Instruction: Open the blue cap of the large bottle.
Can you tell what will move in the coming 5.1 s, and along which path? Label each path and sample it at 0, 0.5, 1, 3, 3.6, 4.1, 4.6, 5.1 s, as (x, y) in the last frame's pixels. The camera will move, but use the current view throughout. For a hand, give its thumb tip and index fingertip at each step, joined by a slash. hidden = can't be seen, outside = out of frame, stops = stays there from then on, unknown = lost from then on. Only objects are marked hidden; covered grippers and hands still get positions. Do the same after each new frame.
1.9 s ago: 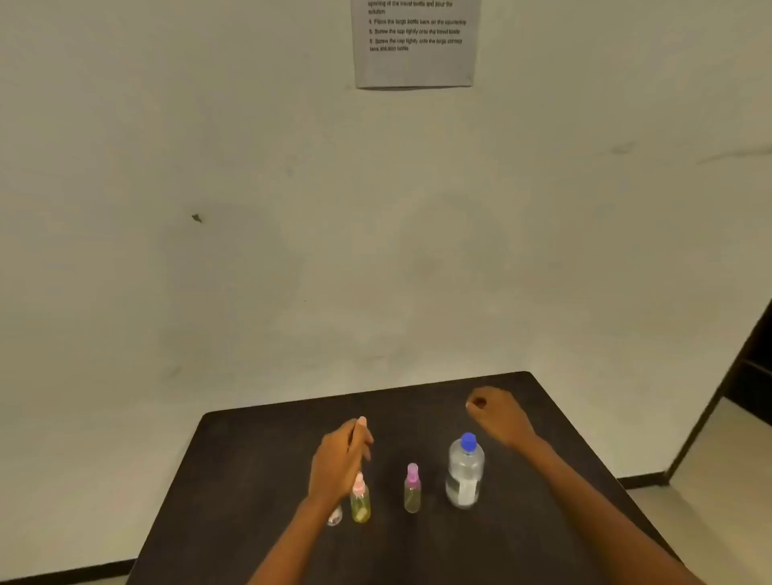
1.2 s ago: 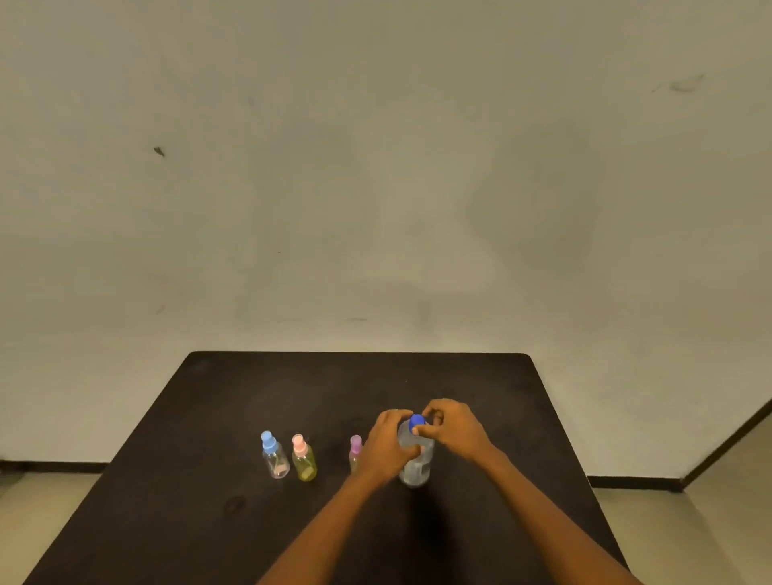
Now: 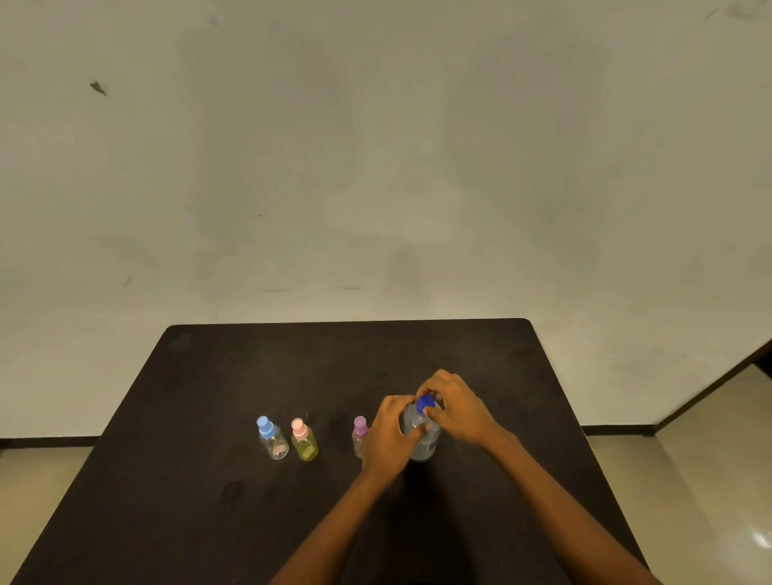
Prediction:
dark blue screw cap: (426, 403) (426, 403) (426, 401) (426, 403) (426, 401) (428, 400) (482, 413) (472, 446)
right hand: (422, 406)/(417, 394) (421, 405)/(418, 391) (417, 403)/(421, 394) (420, 407)/(417, 393) (423, 409)/(416, 396) (422, 406)/(418, 394) (480, 418)/(481, 413) (473, 451)/(478, 447)

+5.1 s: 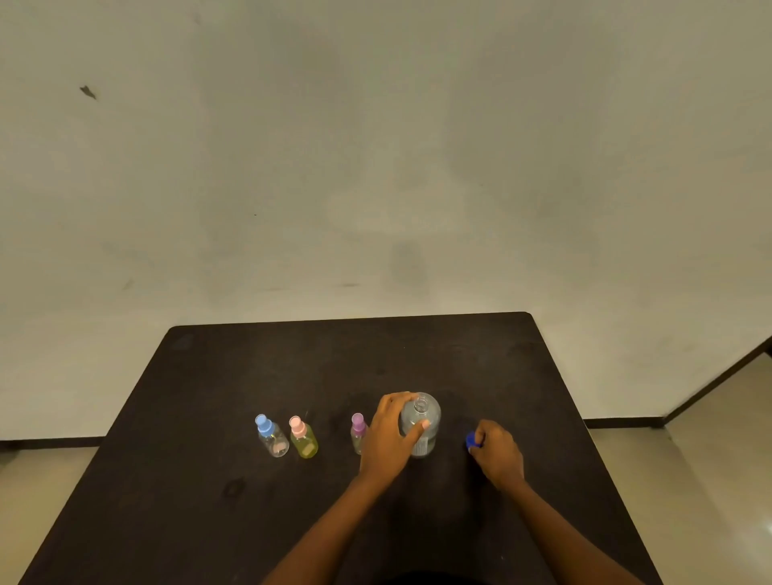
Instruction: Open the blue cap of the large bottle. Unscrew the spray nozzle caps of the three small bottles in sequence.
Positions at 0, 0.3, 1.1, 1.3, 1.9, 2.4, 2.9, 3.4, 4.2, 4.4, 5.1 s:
purple spray nozzle: (358, 422) (358, 422) (340, 381) (342, 357) (346, 335) (353, 331) (356, 330) (358, 330) (364, 324) (359, 325) (355, 340)
small pale tinted bottle: (357, 441) (357, 441) (368, 408) (377, 385) (379, 374) (383, 371) (386, 374) (387, 374) (387, 370) (387, 373) (379, 382)
left hand: (426, 420)/(414, 394) (428, 424)/(406, 382) (355, 391)/(352, 387) (359, 367)/(356, 355) (365, 348)/(370, 338) (361, 341)/(352, 313) (380, 334)/(334, 294) (389, 333)/(338, 286) (369, 334)/(334, 288) (379, 336)/(335, 289) (366, 328)/(323, 291)
right hand: (473, 446)/(477, 443) (466, 434)/(470, 412) (397, 394)/(392, 378) (371, 399)/(373, 368) (363, 392)/(368, 372) (368, 386)/(377, 365) (366, 389)/(377, 375) (369, 390)/(376, 373) (370, 386)/(378, 369) (366, 388)/(375, 370) (362, 400)/(370, 380)

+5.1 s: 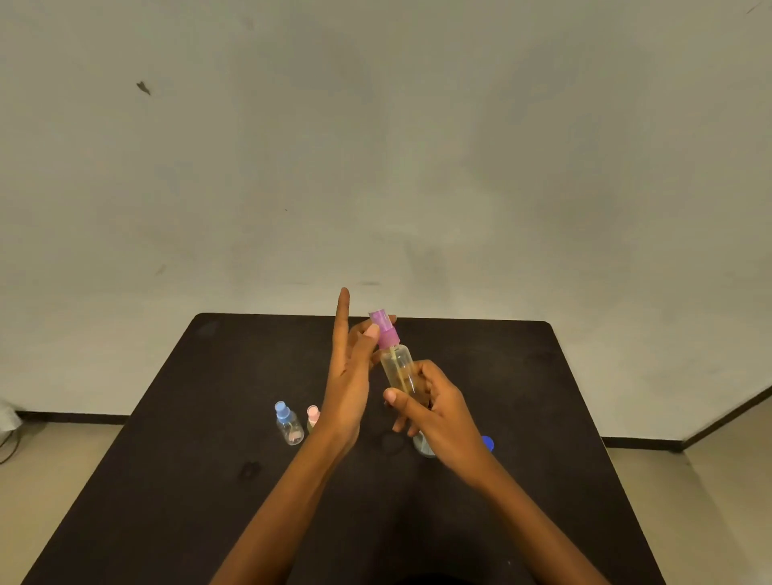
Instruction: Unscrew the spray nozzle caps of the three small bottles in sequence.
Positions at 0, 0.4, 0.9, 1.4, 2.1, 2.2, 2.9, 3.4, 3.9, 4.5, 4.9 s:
purple spray nozzle: (385, 329) (392, 345) (280, 334) (232, 435) (246, 456) (246, 456) (252, 458) stops
small pale tinted bottle: (402, 374) (409, 389) (371, 408) (368, 405) (368, 430) stops
pink spray nozzle: (314, 414) (314, 414) (314, 414) (314, 414) (314, 414) (314, 414) (320, 405) (301, 353) (341, 355) (351, 354) (351, 355)
small yellow bottle: hidden hidden (320, 434) (320, 434) (320, 434) (320, 434) (319, 427) (332, 410) (366, 411) (380, 395) (380, 398)
left hand: (394, 320)/(353, 283) (404, 359)/(376, 313) (303, 338)/(276, 308) (247, 441)/(244, 419) (262, 466)/(261, 432) (263, 461)/(259, 430) (225, 400)/(232, 386) (303, 362)/(327, 350) (349, 364)/(361, 352) (368, 363)/(364, 356) (376, 358)/(361, 357)
right hand: (385, 390)/(392, 373) (389, 406)/(396, 388) (358, 430)/(366, 406) (353, 415)/(366, 407) (356, 444)/(387, 412) (356, 435)/(380, 400) (308, 422)/(319, 413) (301, 388)/(309, 368) (336, 393)/(342, 381) (342, 392)/(366, 368) (348, 396)/(369, 371)

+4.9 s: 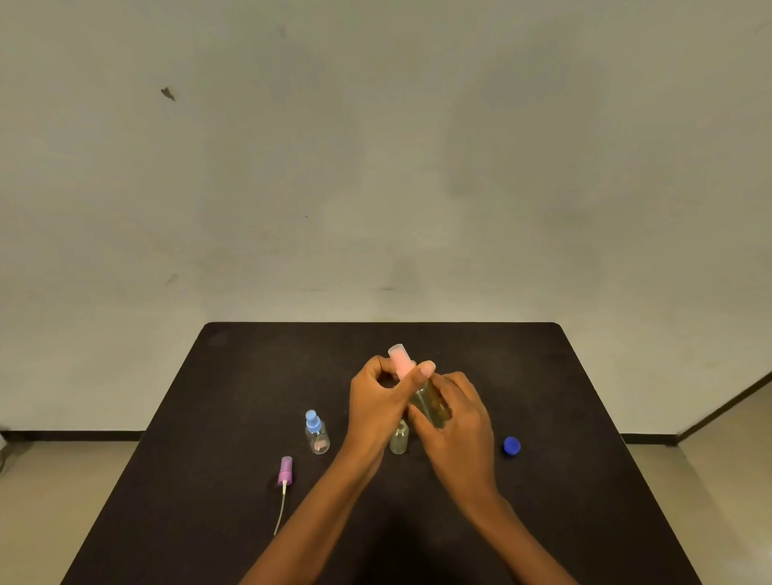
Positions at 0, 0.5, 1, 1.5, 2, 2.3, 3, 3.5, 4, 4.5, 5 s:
pink spray nozzle: (402, 361) (410, 356) (413, 356) (404, 357) (404, 356) (413, 352) (410, 354) (411, 355) (412, 356) (411, 353) (278, 315)
small yellow bottle: (428, 403) (424, 411) (427, 410) (425, 410) (423, 411) (424, 409) (424, 411) (424, 411) (423, 411) (421, 409) (388, 421)
left hand: (428, 362)/(411, 362) (413, 373)/(413, 351) (417, 373)/(420, 352) (429, 368)/(408, 351) (427, 367)/(416, 349) (409, 360)/(416, 342) (425, 364)/(412, 347) (416, 362)/(412, 344) (422, 364)/(418, 345) (407, 363)/(420, 348) (289, 320)/(293, 317)
right hand: (407, 401)/(418, 376) (399, 395)/(415, 375) (402, 394)/(417, 374) (400, 397)/(415, 379) (399, 397)/(412, 378) (404, 393)/(416, 374) (398, 396)/(417, 376) (396, 395)/(416, 377) (396, 394)/(417, 376) (395, 394)/(414, 376) (370, 418)/(384, 394)

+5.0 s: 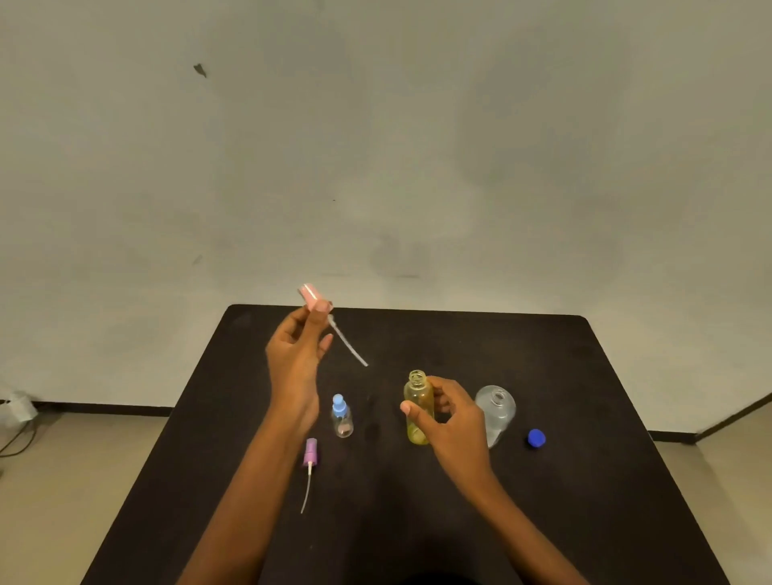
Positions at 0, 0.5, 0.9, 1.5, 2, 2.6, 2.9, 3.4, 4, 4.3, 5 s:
pink spray nozzle: (315, 299) (274, 429) (281, 446) (285, 451) stops
small yellow bottle: (419, 409) (372, 410) (377, 424) stops
light blue spray nozzle: (339, 404) (339, 404) (339, 404) (336, 405) (335, 387) (367, 339) (409, 339) (432, 341) stops
small clear bottle: (343, 423) (343, 423) (343, 423) (335, 424) (328, 407) (393, 399) (428, 402) (456, 393) (453, 393) (449, 396) (448, 397)
left hand: (326, 305)/(327, 302) (279, 431)/(273, 444) (285, 445)/(275, 457) (276, 437)/(269, 463) (258, 431)/(260, 434) (382, 343)/(396, 336) (414, 352)/(432, 351) (448, 355)/(448, 343) (446, 344)/(412, 294) (443, 334)/(418, 302) (431, 342)/(427, 314)
right hand: (401, 405)/(417, 382) (367, 414)/(369, 396) (372, 427)/(371, 415) (334, 421)/(344, 395) (333, 398)/(338, 384) (382, 359)/(373, 357) (426, 387)/(408, 373) (437, 391)/(444, 360) (434, 390)/(443, 362) (429, 393)/(434, 366) (429, 396)/(436, 370)

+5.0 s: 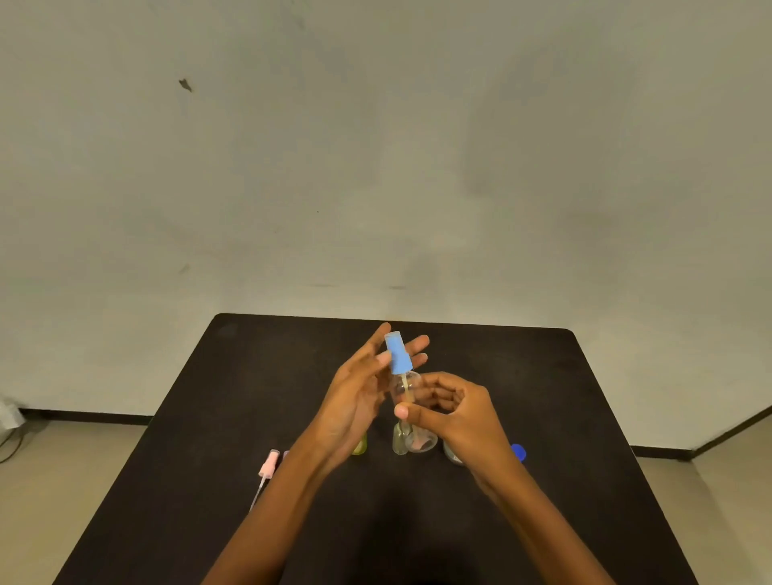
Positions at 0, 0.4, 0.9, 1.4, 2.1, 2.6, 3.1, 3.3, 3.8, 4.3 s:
light blue spray nozzle: (398, 352) (390, 357) (399, 351) (395, 355) (252, 358) (237, 452) (243, 460) stops
small clear bottle: (414, 411) (408, 421) (415, 416) (408, 418) (352, 429) (312, 424) (311, 432) stops
left hand: (397, 355)/(398, 326) (425, 368)/(403, 321) (414, 371)/(393, 318) (398, 368)/(367, 313) (264, 360)/(247, 345) (243, 461)/(234, 447) (248, 466)/(243, 454) (250, 465)/(243, 453) (230, 448)/(229, 448) (362, 434)/(362, 423)
right hand: (395, 410)/(403, 383) (387, 417)/(399, 389) (397, 413)/(406, 386) (393, 414)/(402, 391) (339, 433)/(349, 410) (304, 431)/(311, 414) (304, 442)/(308, 424) (301, 450)/(318, 413) (307, 470)/(309, 443) (410, 487)/(400, 477)

